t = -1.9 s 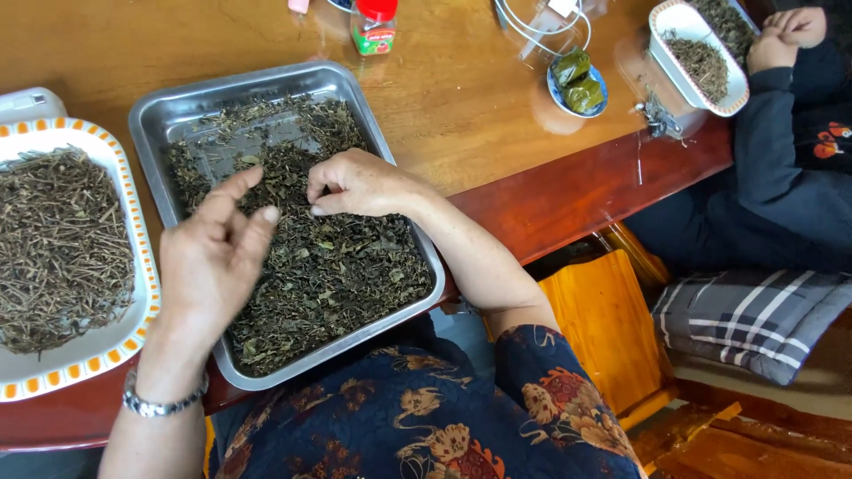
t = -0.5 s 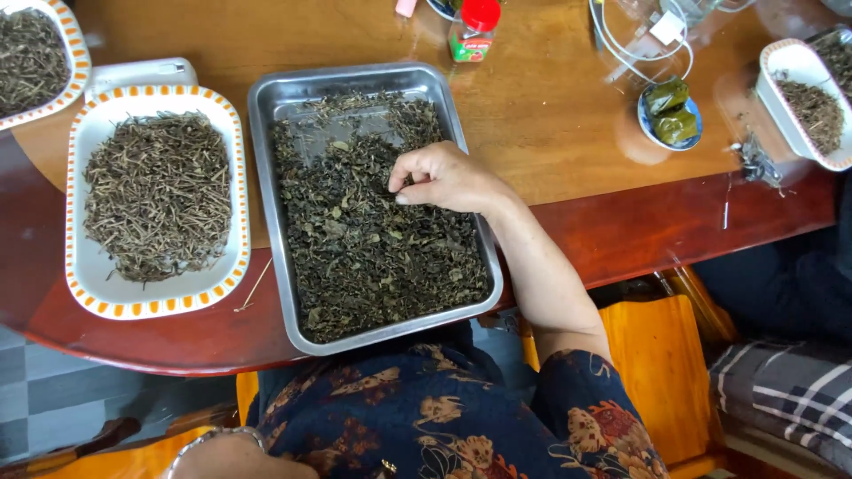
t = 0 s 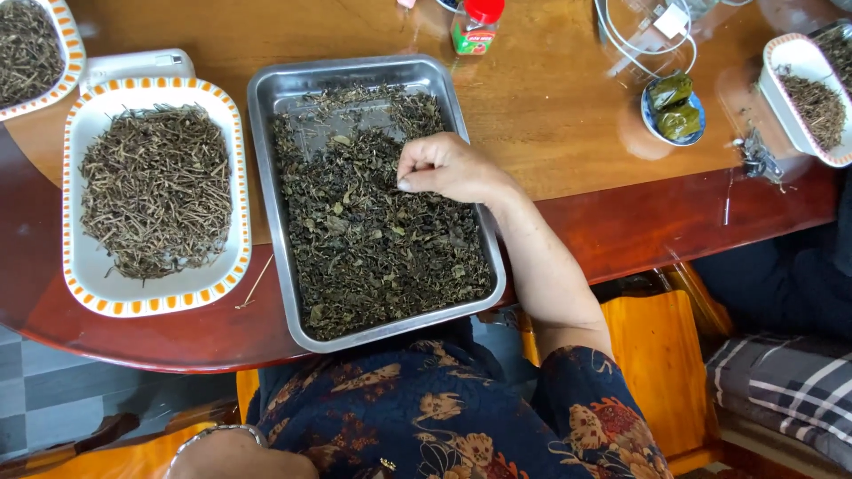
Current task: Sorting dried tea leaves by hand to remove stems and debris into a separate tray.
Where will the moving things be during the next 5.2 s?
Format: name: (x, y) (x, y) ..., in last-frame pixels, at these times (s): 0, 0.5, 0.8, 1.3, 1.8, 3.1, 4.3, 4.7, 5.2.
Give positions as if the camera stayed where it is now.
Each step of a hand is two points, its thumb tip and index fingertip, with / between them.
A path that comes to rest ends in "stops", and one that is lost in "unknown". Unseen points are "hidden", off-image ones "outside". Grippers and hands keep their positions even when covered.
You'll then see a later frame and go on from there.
right hand: (400, 185)/(398, 183) (406, 157)/(416, 160) (412, 168)/(406, 155) (430, 167)/(421, 146) (403, 183)/(395, 162) (371, 151)/(360, 145) (372, 130)/(367, 127) (381, 126)/(374, 122) (374, 120)/(370, 128)

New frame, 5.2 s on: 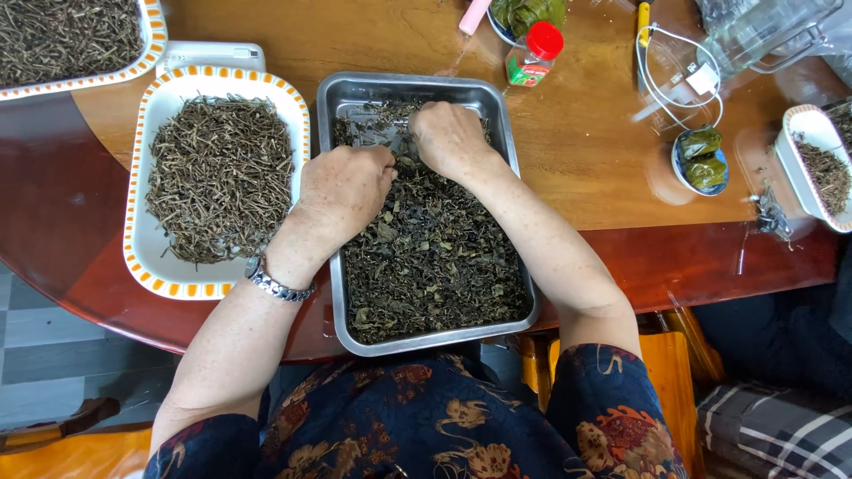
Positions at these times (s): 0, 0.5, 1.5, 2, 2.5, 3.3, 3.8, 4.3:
left hand: (384, 171)/(388, 173) (385, 174)/(390, 175) (384, 170)/(386, 170) (385, 171)/(389, 167) (386, 172)/(389, 168) (386, 179)/(391, 177) (386, 174)/(390, 171) (375, 154)/(389, 154)
right hand: (426, 134)/(420, 141) (430, 127)/(422, 123) (413, 129)/(410, 135) (407, 128)/(407, 139) (406, 127)/(409, 139) (417, 134)/(419, 134) (460, 150)/(460, 153) (419, 165)/(426, 171)

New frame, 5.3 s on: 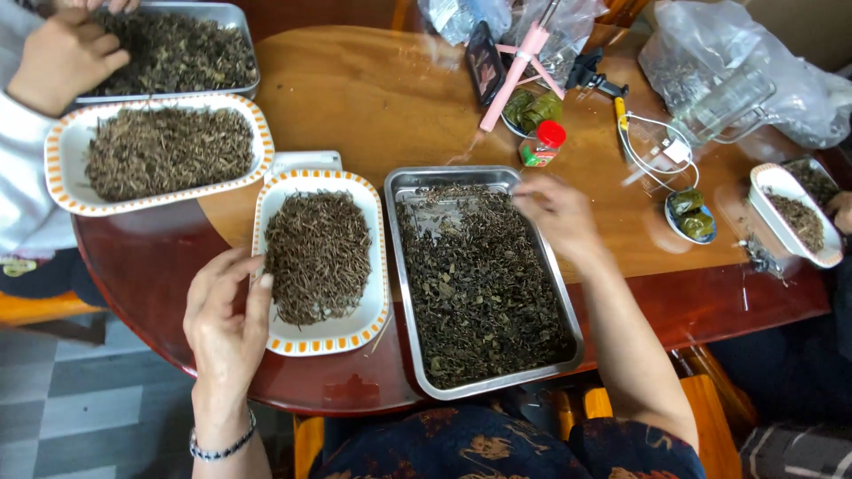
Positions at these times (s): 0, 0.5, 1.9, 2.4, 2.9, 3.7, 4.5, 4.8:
left hand: (266, 276)/(260, 258) (250, 286)/(230, 256) (224, 321)/(209, 302) unknown
right hand: (516, 202)/(515, 195) (558, 271)/(555, 264) (583, 264)/(562, 270) (544, 196)/(536, 209) (547, 208)/(553, 222) (534, 228)/(542, 201) (548, 171)/(548, 162) (539, 138)/(542, 122)

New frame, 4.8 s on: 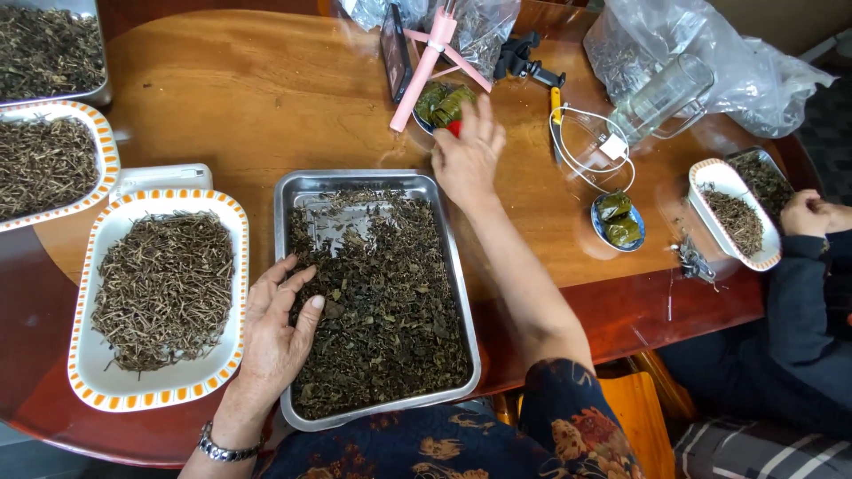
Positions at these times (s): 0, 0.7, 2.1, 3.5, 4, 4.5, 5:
left hand: (319, 297)/(314, 267) (322, 300)/(314, 267) (324, 308)/(317, 274) (377, 269)/(343, 229) (391, 263)/(350, 223) (393, 266)/(357, 226) (378, 258)/(364, 229)
right hand: (436, 146)/(439, 127) (421, 122)/(422, 102) (442, 139)/(451, 148) (435, 197)/(446, 188) (439, 197)/(448, 189) stops

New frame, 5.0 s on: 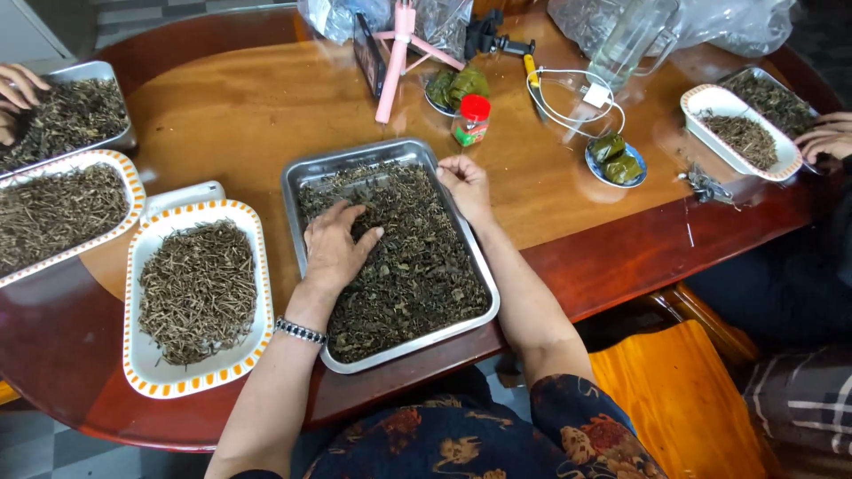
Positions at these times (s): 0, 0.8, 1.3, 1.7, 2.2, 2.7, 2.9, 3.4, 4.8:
left hand: (382, 232)/(366, 210) (400, 241)/(363, 204) (376, 239)/(372, 215) (375, 227)/(374, 211) (376, 222)/(373, 211) (370, 222)/(374, 211) (369, 224)/(370, 211) (362, 218)/(365, 207) (362, 233)/(355, 212)

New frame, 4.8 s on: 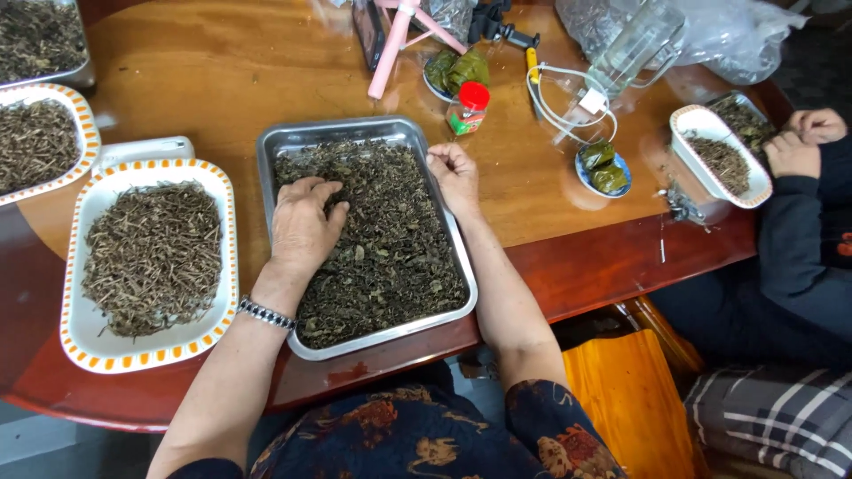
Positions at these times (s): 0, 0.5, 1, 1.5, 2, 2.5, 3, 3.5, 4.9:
left hand: (345, 208)/(340, 185) (356, 224)/(346, 191) (367, 229)/(369, 197) (351, 213)/(360, 203) (353, 201)/(361, 195) (353, 200)/(358, 191) (363, 223)/(340, 182) (353, 199)/(355, 172) (328, 201)/(338, 179)
right hand: (426, 154)/(427, 147) (428, 153)/(430, 147) (427, 153)/(428, 146) (425, 151)/(426, 145) (426, 153)/(427, 147) (428, 153)/(429, 147) (393, 221)/(403, 182) (384, 201)/(382, 191) (402, 204)/(398, 206)

